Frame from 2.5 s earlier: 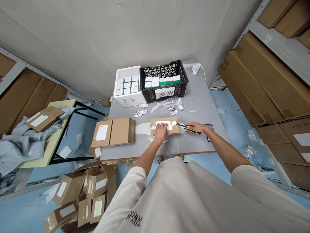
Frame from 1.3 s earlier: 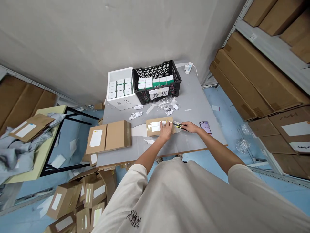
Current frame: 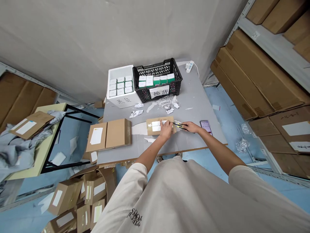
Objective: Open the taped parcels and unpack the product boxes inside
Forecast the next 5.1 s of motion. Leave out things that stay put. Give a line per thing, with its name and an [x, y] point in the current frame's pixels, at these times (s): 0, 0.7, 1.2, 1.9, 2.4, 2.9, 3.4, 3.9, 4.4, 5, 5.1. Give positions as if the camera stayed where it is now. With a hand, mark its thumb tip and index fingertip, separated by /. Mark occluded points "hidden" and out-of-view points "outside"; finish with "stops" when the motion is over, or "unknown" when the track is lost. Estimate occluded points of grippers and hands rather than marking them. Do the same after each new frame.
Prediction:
yellow and black utility knife: [182, 126] [184, 128] [182, 127] [184, 123] [182, 126] [178, 126] [182, 123] [186, 118] [164, 117] [164, 122] [163, 122]
left hand: [173, 132]/[173, 125] [173, 132]/[173, 125] [173, 131]/[173, 124] [170, 126]/[170, 119] [165, 123]/[167, 118] [165, 123]/[167, 115] [165, 123]/[167, 116] [166, 123]/[166, 116] [159, 133]/[158, 124] [149, 132]/[148, 128] [150, 132]/[149, 128]
right hand: [182, 127]/[182, 130] [183, 128]/[183, 131] [181, 127]/[181, 130] [185, 124]/[186, 126] [182, 127]/[179, 124] [179, 128]/[177, 123] [182, 126]/[179, 121] [185, 120]/[184, 116] [165, 119]/[164, 117] [163, 124]/[163, 122] [163, 125]/[163, 123]

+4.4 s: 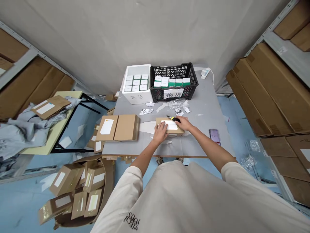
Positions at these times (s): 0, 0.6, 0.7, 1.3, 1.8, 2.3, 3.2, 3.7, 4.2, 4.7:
small taped cardboard parcel: [170, 126] [164, 129] [165, 129] [165, 127] [161, 124] [160, 125] stops
yellow and black utility knife: [175, 119] [174, 124] [174, 124] [180, 124] [179, 128] [182, 125] [184, 129] [187, 131] [182, 129] [181, 127]
left hand: [168, 134]/[168, 125] [158, 131]/[158, 127] [159, 131]/[158, 128] [174, 130]/[169, 120] [162, 134]/[169, 124] [166, 133]/[169, 126] [165, 134]/[169, 127] [167, 130]/[169, 120] [165, 125]/[167, 119] [166, 125]/[167, 119]
right hand: [176, 122]/[175, 119] [174, 126]/[174, 124] [174, 127]/[174, 125] [179, 123]/[179, 122] [176, 123]/[178, 124] [181, 125]/[181, 126] [181, 130]/[182, 132] [184, 129]/[184, 130] [182, 131]/[179, 127] [183, 129]/[180, 124]

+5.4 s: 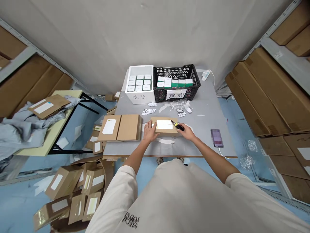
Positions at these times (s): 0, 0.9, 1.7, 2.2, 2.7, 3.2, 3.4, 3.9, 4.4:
small taped cardboard parcel: [164, 126] [173, 126] [173, 128] [172, 121] [170, 120] [170, 120] [170, 119] [171, 120] [173, 120]
yellow and black utility knife: [179, 126] [189, 128] [190, 122] [186, 117] [170, 118] [168, 117] [168, 116] [171, 117] [193, 116]
left hand: [160, 134]/[157, 123] [165, 133]/[161, 121] [163, 127]/[161, 123] [165, 130]/[166, 123] stops
right hand: [178, 130]/[178, 125] [187, 129]/[189, 127] [188, 123]/[189, 122] [186, 119]/[184, 117] [170, 120]/[168, 118] [168, 119]/[167, 118] [168, 119]/[167, 118] [173, 119]/[172, 118] [194, 118]/[193, 118]

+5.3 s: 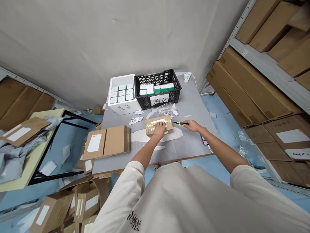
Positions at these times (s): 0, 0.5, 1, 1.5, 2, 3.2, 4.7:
yellow and black utility knife: [183, 124] [181, 125] [176, 127] [179, 131] [184, 134] [176, 131] [166, 127]
left hand: [161, 132]/[165, 125] [159, 135]/[163, 127] [161, 138]/[163, 130] [161, 138]/[162, 130] [161, 129]/[162, 124] [161, 130]/[163, 123] [149, 135]/[149, 129]
right hand: [184, 125]/[182, 125] [182, 126]/[181, 127] [177, 129]/[176, 129] [175, 132]/[177, 134] [180, 132]/[180, 134] [177, 134]/[174, 129] [166, 130]/[165, 127]

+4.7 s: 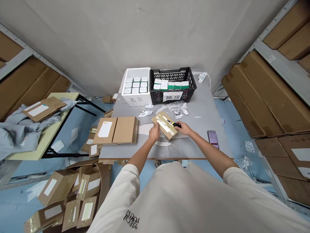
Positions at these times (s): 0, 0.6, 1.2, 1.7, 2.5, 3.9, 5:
yellow and black utility knife: [176, 124] [183, 122] [181, 131] [183, 129] [186, 130] [189, 132] [185, 130]
left hand: [159, 129]/[159, 124] [175, 128]/[169, 121] [165, 136]/[170, 126] [169, 137]/[170, 129] [171, 136]/[171, 128] [169, 128]/[171, 121] [170, 127]/[170, 121]
right hand: [176, 127]/[175, 124] [181, 124]/[182, 123] [177, 127]/[179, 127] [184, 130]/[183, 130] [183, 131]/[186, 133] [187, 131]/[186, 132] [184, 133]/[183, 128]

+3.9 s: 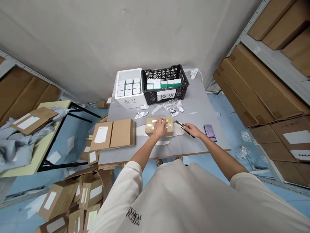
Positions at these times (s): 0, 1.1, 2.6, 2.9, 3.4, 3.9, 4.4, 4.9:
small taped cardboard parcel: [159, 126] [160, 127] [162, 128] [162, 127] [165, 128] [165, 125] [165, 126] [167, 130]
yellow and black utility knife: [185, 128] [180, 127] [196, 130] [194, 137] stops
left hand: [166, 127]/[167, 119] [166, 125]/[166, 119] [158, 133]/[152, 126] [158, 133]/[151, 125] [157, 133]/[152, 125] [156, 134]/[154, 128] [157, 134]/[155, 128] [159, 139]/[160, 136]
right hand: [183, 127]/[183, 128] [181, 130]/[179, 125] [194, 134]/[196, 132] [181, 126]/[179, 123] [179, 127]/[178, 123] [176, 120]/[174, 117] [172, 119]/[172, 119] [171, 122]/[173, 120]

